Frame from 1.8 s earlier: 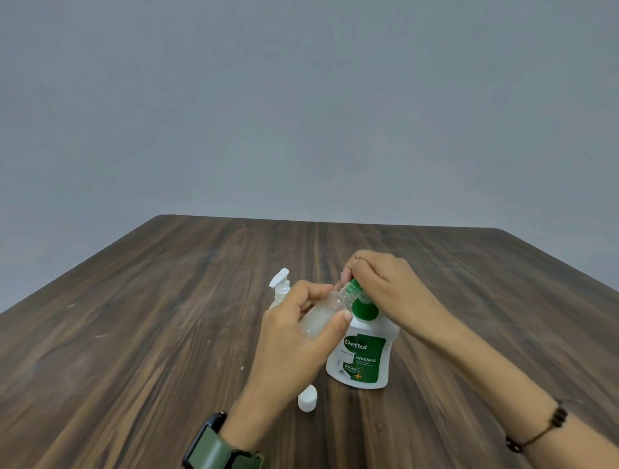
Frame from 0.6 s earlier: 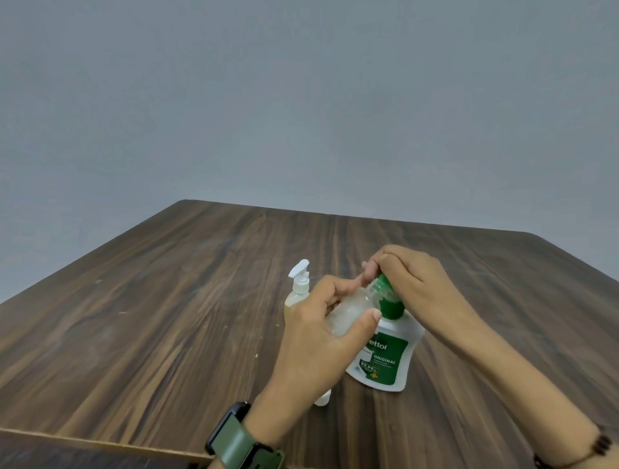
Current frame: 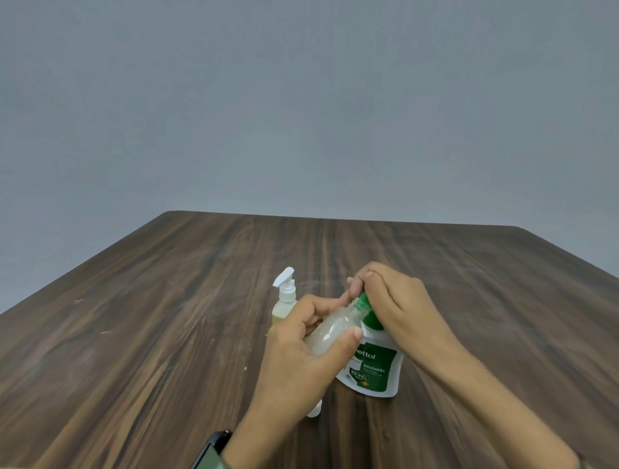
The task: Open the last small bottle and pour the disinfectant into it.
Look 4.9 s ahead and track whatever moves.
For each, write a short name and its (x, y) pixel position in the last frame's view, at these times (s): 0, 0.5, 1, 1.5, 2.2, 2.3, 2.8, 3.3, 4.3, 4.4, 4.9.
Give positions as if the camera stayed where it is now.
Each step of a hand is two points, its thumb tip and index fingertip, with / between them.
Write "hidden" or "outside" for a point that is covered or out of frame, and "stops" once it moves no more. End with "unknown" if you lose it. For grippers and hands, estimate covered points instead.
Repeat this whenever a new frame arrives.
large Dettol pump bottle: (373, 356) (375, 352) (372, 351) (374, 349) (373, 343) (374, 342) (375, 344) (373, 342) (351, 361) stops
small clear bottle with white screw top: (332, 330) (335, 326) (333, 322) (335, 319) (336, 316) (337, 314) (337, 317) (339, 313) (264, 413) (263, 415) (273, 405)
small white bottle cap: (315, 409) (315, 409) (315, 409) (315, 409) (315, 409) (315, 409) (315, 409) (315, 409) (306, 406) (306, 407) (292, 373)
left hand: (367, 328)/(359, 302) (369, 330)/(361, 300) (363, 325)/(357, 307) (368, 320)/(357, 304) (368, 316)/(358, 292) (372, 317)/(361, 293) (374, 316)/(358, 294) (365, 314)/(355, 289) (287, 430)/(271, 385) (289, 425)/(271, 384) (297, 408)/(285, 375)
right hand: (365, 268)/(350, 292) (365, 265)/(349, 291) (365, 266)/(351, 291) (367, 262)/(352, 286) (364, 265)/(353, 288) (366, 260)/(353, 285) (365, 263)/(353, 287) (367, 255)/(355, 280) (311, 400)/(304, 399) (301, 401)/(293, 387) (296, 376)/(271, 370)

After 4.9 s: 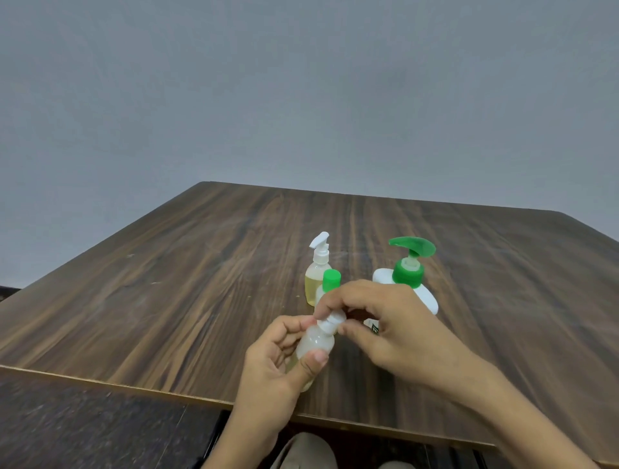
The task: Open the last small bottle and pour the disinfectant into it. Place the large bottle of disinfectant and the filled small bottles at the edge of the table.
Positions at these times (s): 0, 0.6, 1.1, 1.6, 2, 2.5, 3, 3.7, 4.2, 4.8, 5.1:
large Dettol pump bottle: (406, 292) (406, 292) (406, 292) (406, 292) (406, 292) (406, 292) (411, 310) (383, 154) (325, 118) (311, 155) (314, 168)
small clear bottle with white screw top: (312, 348) (321, 344) (316, 344) (321, 350) (328, 336) (354, 338) (361, 343) stops
small white bottle cap: (332, 320) (331, 310) (326, 311) (334, 318) (332, 305) (351, 313) (366, 315) stops
left hand: (333, 352)/(324, 323) (337, 347)/(329, 315) (331, 346)/(325, 314) (343, 356)/(336, 322) (346, 341)/(337, 307) (360, 343)/(361, 312) (345, 308)/(357, 277) (359, 147)/(356, 150) (310, 119)/(312, 120) (300, 159)/(305, 156) (302, 174)/(308, 166)
right hand: (335, 324)/(312, 316) (320, 304)/(342, 326) (322, 302)/(313, 294) (323, 327)/(318, 319) (318, 338)/(319, 287) (409, 343)/(438, 307) (396, 333)/(407, 305) (383, 176)/(390, 155) (332, 136)/(335, 125) (320, 164)/(322, 162) (320, 174)/(323, 172)

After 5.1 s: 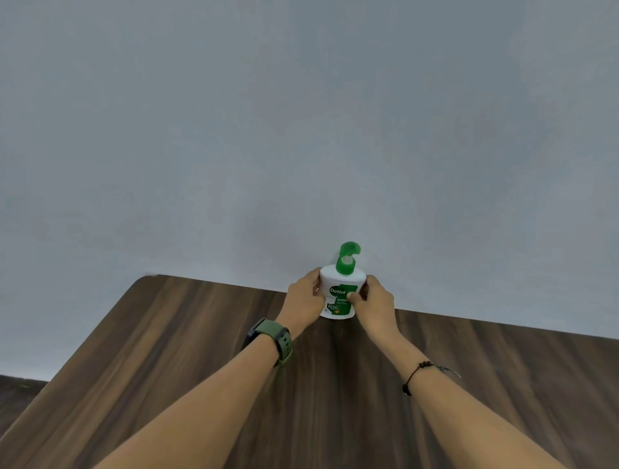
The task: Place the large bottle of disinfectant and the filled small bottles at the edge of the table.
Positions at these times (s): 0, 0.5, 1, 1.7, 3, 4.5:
small bottle with white pump: outside outside outside outside (391, 302) (392, 305)
left hand: (319, 297)/(329, 273) (311, 346)/(305, 306) outside outside (382, 310)/(388, 303) unknown
right hand: (352, 294)/(356, 284) (375, 336)/(384, 313) outside outside (405, 306)/(394, 295) unknown

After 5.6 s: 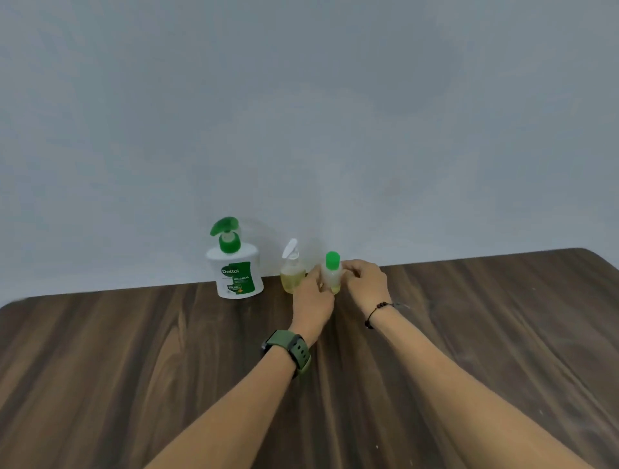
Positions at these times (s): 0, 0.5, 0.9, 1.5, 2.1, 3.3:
small clear bottle with white screw top: hidden hidden hidden hidden outside (373, 279)
left hand: (327, 287)/(335, 269) (327, 318)/(322, 291) outside/(361, 429) unknown
right hand: (347, 273)/(336, 266) (360, 297)/(358, 284) outside/(427, 416) unknown

